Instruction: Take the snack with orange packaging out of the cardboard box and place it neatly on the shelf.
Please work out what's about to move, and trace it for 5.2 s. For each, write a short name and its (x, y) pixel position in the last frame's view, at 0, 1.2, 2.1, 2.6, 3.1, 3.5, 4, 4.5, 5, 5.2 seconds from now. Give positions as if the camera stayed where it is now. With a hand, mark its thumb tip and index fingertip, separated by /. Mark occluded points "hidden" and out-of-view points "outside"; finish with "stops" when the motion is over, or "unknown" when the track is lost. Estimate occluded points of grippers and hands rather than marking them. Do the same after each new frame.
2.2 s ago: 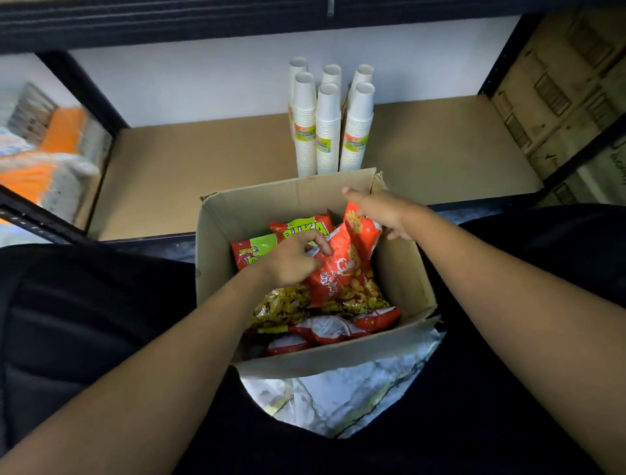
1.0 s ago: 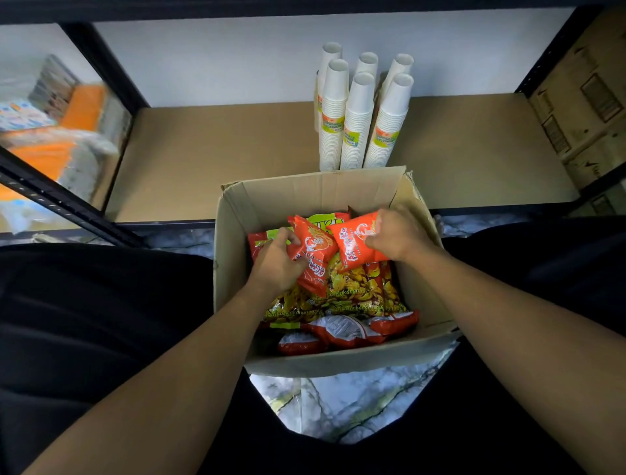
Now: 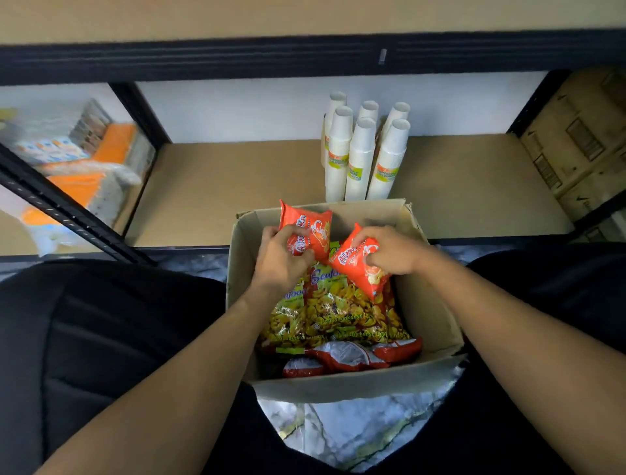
orange prawn cracker packet: (305, 231) outside outside outside outside outside stops
orange prawn cracker packet: (362, 261) outside outside outside outside outside stops
left hand: (310, 251)/(310, 235) outside outside outside outside outside (186, 47)/(183, 44) (309, 252)/(308, 247) (334, 348)/(339, 336) (344, 356)/(354, 340)
right hand: (366, 260)/(348, 248) outside outside outside outside outside (247, 67)/(240, 57) (340, 246)/(338, 242) (361, 318)/(358, 314) (385, 331)/(376, 333)

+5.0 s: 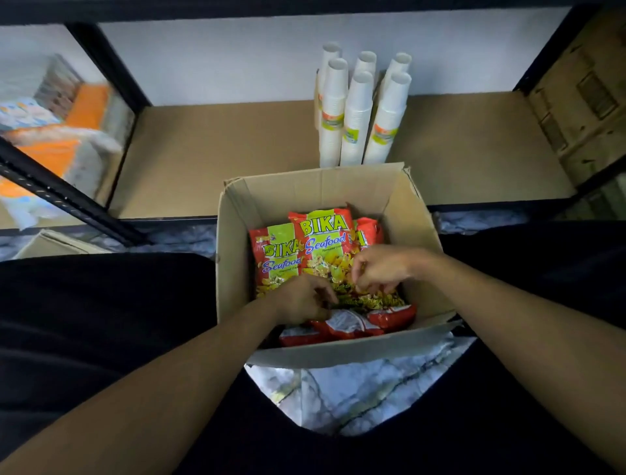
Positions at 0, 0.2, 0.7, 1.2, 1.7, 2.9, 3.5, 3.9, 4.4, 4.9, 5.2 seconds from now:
orange prawn cracker packet: (346, 324) (346, 324) (356, 320) (349, 317) (309, 258) (278, 198) outside outside outside outside outside
orange prawn cracker packet: (392, 316) (392, 316) (400, 315) (388, 311) (360, 256) (339, 190) outside outside outside outside outside
left hand: (329, 317)/(334, 306) (339, 325)/(349, 309) (335, 339)/(356, 302) (330, 316)/(348, 295) (298, 243)/(288, 233) (273, 199)/(278, 189) outside outside outside outside outside
right hand: (357, 287)/(354, 284) (381, 300)/(371, 302) (390, 318)/(376, 297) (392, 300)/(378, 289) (368, 223)/(365, 215) (347, 177)/(327, 169) outside outside outside outside outside

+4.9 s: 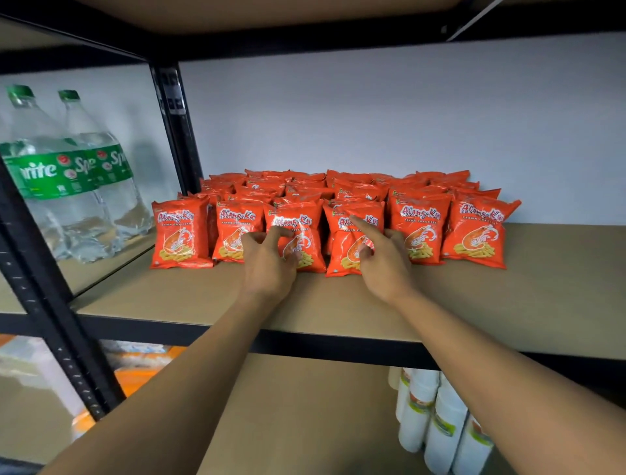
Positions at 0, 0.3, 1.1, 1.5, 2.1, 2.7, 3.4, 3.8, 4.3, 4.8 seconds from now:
left hand: (297, 250)/(291, 232) (298, 251)/(293, 234) (356, 397)/(355, 402) outside outside outside outside outside outside outside
right hand: (364, 244)/(352, 214) (367, 245)/(356, 213) (418, 394)/(407, 393) outside outside outside outside outside outside outside

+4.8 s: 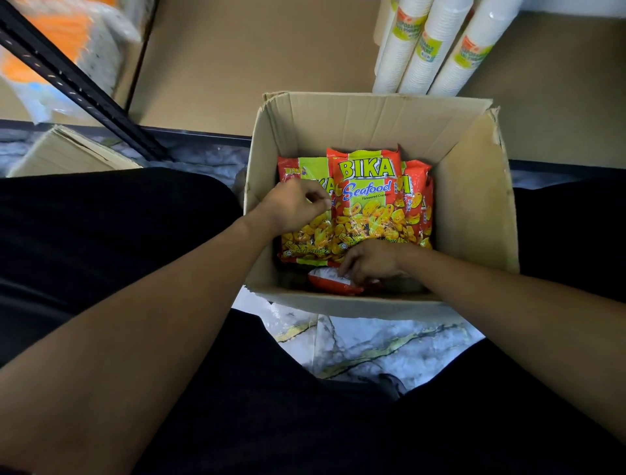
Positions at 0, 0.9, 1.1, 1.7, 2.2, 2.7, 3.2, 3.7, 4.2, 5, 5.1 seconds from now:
orange prawn cracker packet: (335, 281) outside outside hidden hidden outside outside outside outside stops
left hand: (329, 200)/(329, 203) outside outside outside outside outside outside outside outside (404, 76)/(406, 74) (424, 80)/(422, 80)
right hand: (354, 288)/(340, 278) outside outside unknown

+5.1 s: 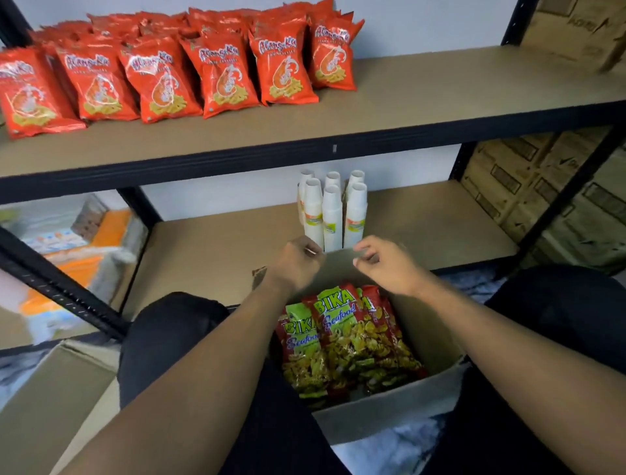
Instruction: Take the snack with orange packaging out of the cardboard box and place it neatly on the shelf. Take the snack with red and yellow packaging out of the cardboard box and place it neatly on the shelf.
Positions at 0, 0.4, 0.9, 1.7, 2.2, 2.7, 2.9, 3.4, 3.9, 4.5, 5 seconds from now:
red and yellow BIKA Seafood bag: (303, 351) (303, 351) (303, 351) (314, 332) (323, 285) (392, 120) (415, 30) outside outside outside (383, 1)
red and yellow BIKA Seafood bag: (342, 331) (342, 331) (342, 331) (354, 321) (386, 276) (470, 104) (508, 39) outside (455, 7) (440, 2) (440, 4)
left hand: (320, 255)/(319, 255) (349, 259)/(350, 260) (304, 325)/(295, 324) (305, 346)/(311, 327) (319, 307)/(318, 272) (358, 163)/(352, 119) (372, 105)/(370, 50) (413, 26)/outside (404, 34)/outside (375, 46)/(378, 11) (379, 55)/(391, 25)
right hand: (354, 261)/(352, 249) (362, 280)/(361, 273) (335, 321)/(340, 302) (357, 328)/(355, 290) (392, 276)/(396, 233) (471, 120)/(499, 52) (503, 60)/outside (520, 6)/outside (461, 16)/outside (446, 30)/outside (428, 43)/(442, 8)

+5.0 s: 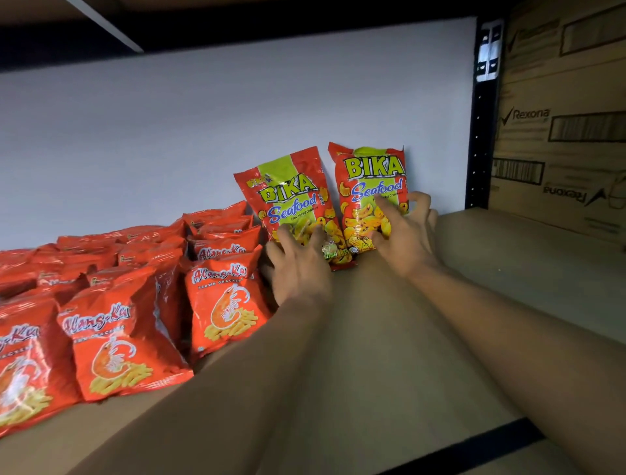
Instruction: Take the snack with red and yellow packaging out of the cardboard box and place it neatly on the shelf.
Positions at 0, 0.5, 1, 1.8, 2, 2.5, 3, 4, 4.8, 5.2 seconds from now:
red and yellow BIKA Seafood bag: (293, 209) (297, 208) (295, 205) (232, 278) stops
red and yellow BIKA Seafood bag: (372, 198) (373, 197) (374, 195) (374, 264) stops
left hand: (307, 260)/(317, 224) (311, 268)/(318, 227) (315, 273)/(326, 233) outside outside outside outside outside unknown
right hand: (372, 233)/(378, 197) (386, 234)/(381, 199) (381, 236)/(385, 214) outside outside outside outside outside unknown

